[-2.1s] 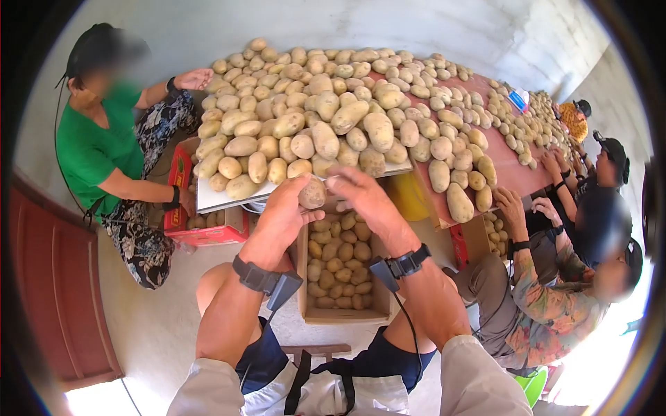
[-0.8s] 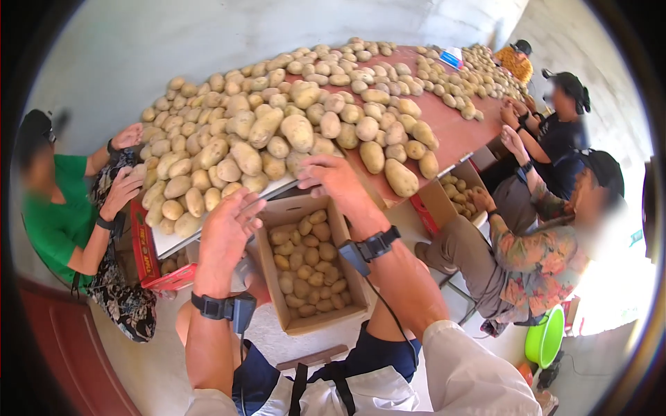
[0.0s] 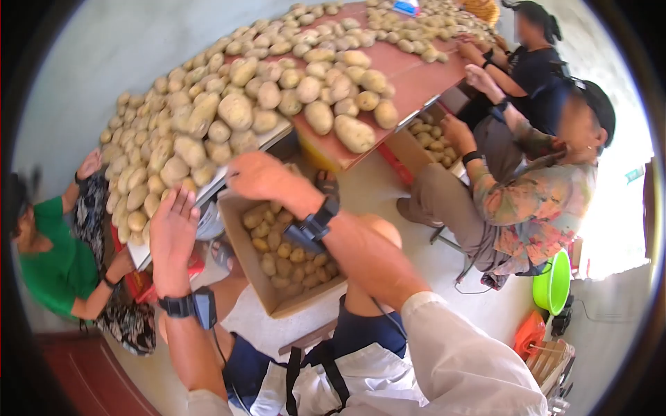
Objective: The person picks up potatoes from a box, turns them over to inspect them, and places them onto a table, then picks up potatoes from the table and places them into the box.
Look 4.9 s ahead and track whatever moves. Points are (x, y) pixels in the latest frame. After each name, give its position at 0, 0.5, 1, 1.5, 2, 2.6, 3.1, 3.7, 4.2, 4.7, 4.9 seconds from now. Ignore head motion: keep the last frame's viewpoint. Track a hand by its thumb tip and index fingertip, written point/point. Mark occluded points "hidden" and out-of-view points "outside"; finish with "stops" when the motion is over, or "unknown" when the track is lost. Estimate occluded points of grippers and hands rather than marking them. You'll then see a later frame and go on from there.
left hand: (171, 192)/(180, 182) (148, 185)/(156, 175) (147, 182)/(155, 177) (148, 200)/(158, 181) (155, 191)/(168, 177) (159, 187)/(171, 176) (160, 187)/(172, 176) (162, 184)/(174, 173) (164, 182)/(175, 172) (168, 180)/(176, 171) (173, 178)/(180, 170)
right hand: (237, 178)/(238, 178) (262, 182)/(268, 182) (287, 208)/(288, 199) (276, 205)/(277, 202) (278, 207)/(279, 202) (282, 211)/(281, 204) (289, 222)/(288, 216) (297, 245)/(301, 239) (289, 235)/(296, 232) stops

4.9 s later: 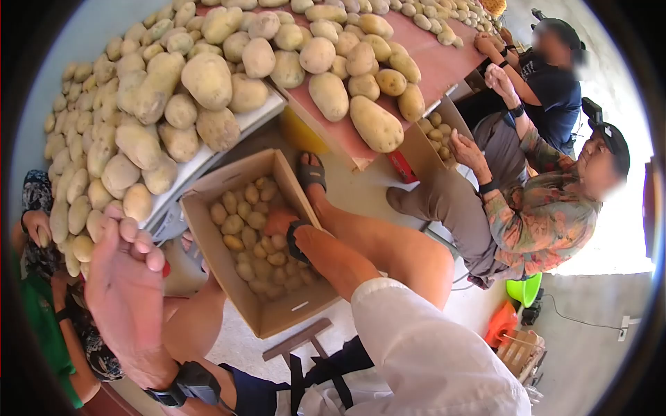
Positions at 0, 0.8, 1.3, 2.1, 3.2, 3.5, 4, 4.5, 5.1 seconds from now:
large long lumpy potato: hidden hidden hidden (263, 261) (184, 268) (182, 266) (112, 265) (107, 230) (123, 223)
smooth pale oval potato: hidden hidden hidden (275, 264) (279, 195) (265, 201) (263, 171) (259, 186) (269, 108)
left hand: (106, 229)/(116, 205) (124, 217)/(136, 194) (114, 228)/(126, 209) (185, 224)/(198, 215) (145, 242)/(183, 232) (144, 240)/(177, 227) (74, 250)/(105, 207) (58, 209)/(85, 177) (80, 209)/(102, 182)
right hand: (263, 230)/(268, 223) (275, 233)/(280, 213) (272, 242)/(273, 226) (265, 283)/(251, 249) (274, 190)/(249, 217) (257, 204)/(240, 226) (268, 163)/(229, 198) (251, 192)/(238, 196) (248, 99)/(237, 105)

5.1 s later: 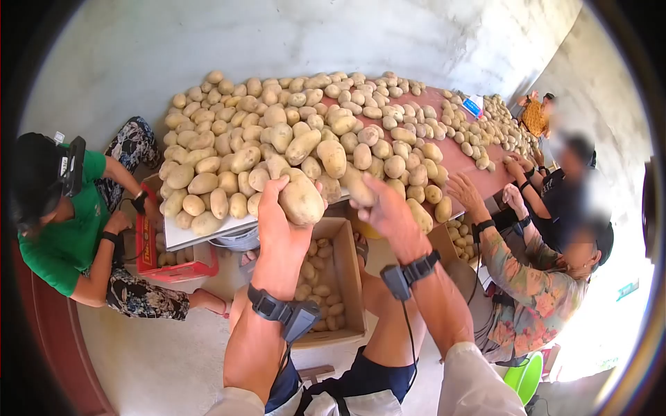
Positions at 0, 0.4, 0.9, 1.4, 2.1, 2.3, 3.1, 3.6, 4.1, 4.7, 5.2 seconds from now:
large long lumpy potato: (300, 199) (305, 197) (349, 207) (373, 228) (370, 251) (394, 173) hidden hidden hidden hidden hidden
smooth pale oval potato: (359, 188) (336, 130) stops
left hand: (281, 176)/(295, 175) (284, 175)/(293, 171) (333, 193)/(335, 191) (352, 211)/(347, 211) (327, 203)/(330, 196) (321, 204)/(325, 196) (294, 222)/(296, 214) (304, 328)/(304, 325) (301, 341)/(298, 335) (314, 337)/(316, 335) (303, 326)/(307, 315)
right hand: (367, 178)/(356, 179) (315, 190)/(323, 166) (355, 201)/(349, 199) (381, 220)/(366, 224) (380, 237)/(365, 242) (405, 172)/(391, 177) (309, 328)/(307, 328) (320, 342)/(319, 337) (323, 343)/(321, 338) (332, 333)/(333, 330) (378, 303)/(368, 294)

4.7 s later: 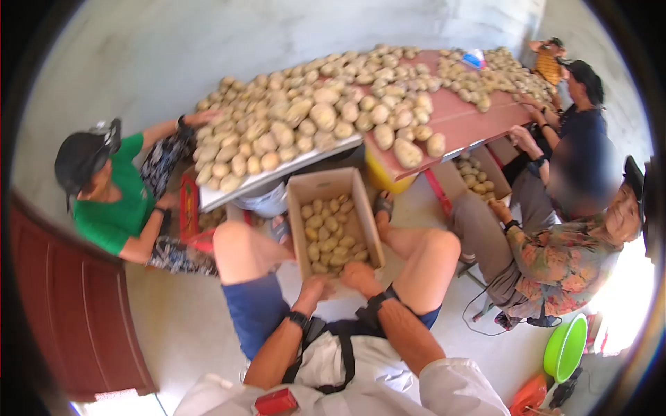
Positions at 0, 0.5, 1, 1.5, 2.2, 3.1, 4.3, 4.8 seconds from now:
left hand: (326, 278)/(329, 278) (298, 249)/(304, 242) (261, 224)/(273, 213) (257, 219)/(273, 207) (256, 219)/(272, 206) (334, 128)/(349, 129) (288, 138)/(295, 137) (282, 137)/(288, 133)
right hand: (344, 276)/(347, 275) (361, 225)/(356, 219) (381, 219)/(366, 211) (365, 223)/(350, 216) (328, 169)/(320, 170) (326, 200)/(326, 202) (321, 243)/(322, 239) (300, 225)/(301, 225)

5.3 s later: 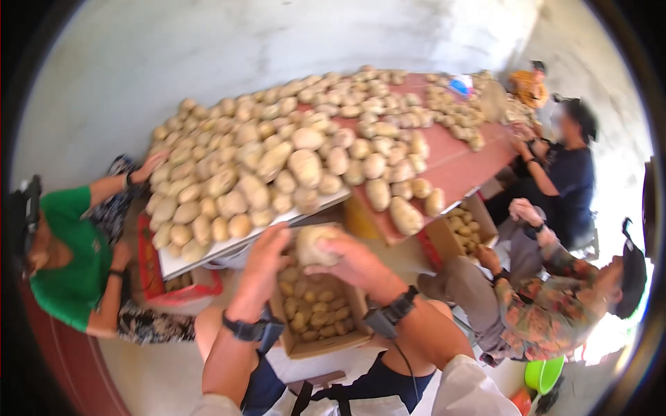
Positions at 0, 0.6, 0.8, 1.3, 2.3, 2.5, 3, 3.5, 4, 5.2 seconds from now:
pale oval potato: (315, 245) (333, 253) (330, 255) (330, 250) (337, 163) stops
yellowish oval potato: hidden (299, 261) (298, 261) (300, 265) (303, 254) (329, 248) (350, 224) (353, 233) (344, 236) (333, 235)
oblong tan potato: hidden hidden hidden hidden hidden hidden (347, 198) (344, 207) (301, 204) (254, 193)
left hand: (283, 232)/(286, 225) (304, 252)/(306, 254) (300, 251)/(302, 252) (301, 256)/(302, 254) (294, 243)/(304, 241) (313, 236)/(320, 233) (335, 206)/(340, 207) (342, 208)/(345, 206) (297, 207)/(298, 205) (236, 196)/(240, 189)
right hand: (322, 242)/(307, 234) (332, 244)/(326, 246) (330, 247)/(324, 247) (330, 239)/(322, 243) (302, 245)/(301, 247) (326, 233)/(326, 228) (351, 210)/(348, 200) (352, 222)/(345, 211) (340, 227)/(335, 224) (332, 223)/(329, 221)

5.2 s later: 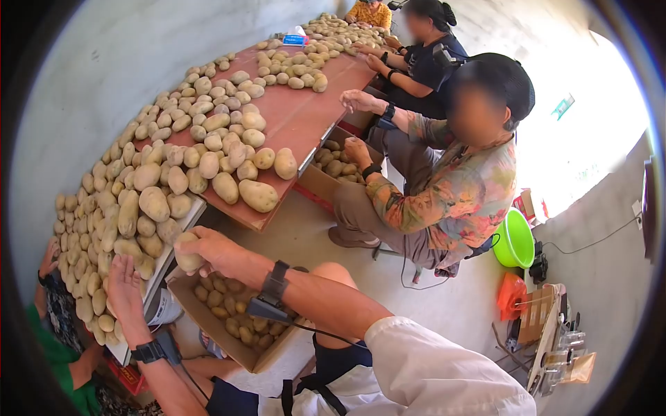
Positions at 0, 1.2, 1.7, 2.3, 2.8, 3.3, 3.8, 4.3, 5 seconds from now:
yellowish oval potato: (188, 253) (158, 189) hidden hidden hidden hidden hidden hidden hidden
left hand: (115, 264)/(118, 255) (163, 271)/(168, 260) (155, 273)/(159, 263) (130, 287)/(137, 273) (133, 280)/(141, 267) (134, 275)/(141, 262) (133, 273)/(141, 260) (146, 269)/(152, 260) (148, 269)/(154, 260)
right hand: (178, 244)/(182, 242) (152, 199)/(165, 177) (178, 217)/(178, 207) (267, 311)/(264, 308) (279, 330)/(278, 326) (267, 330)/(266, 327) (260, 341)/(259, 339) (255, 345)/(254, 343) (255, 347)/(256, 345)

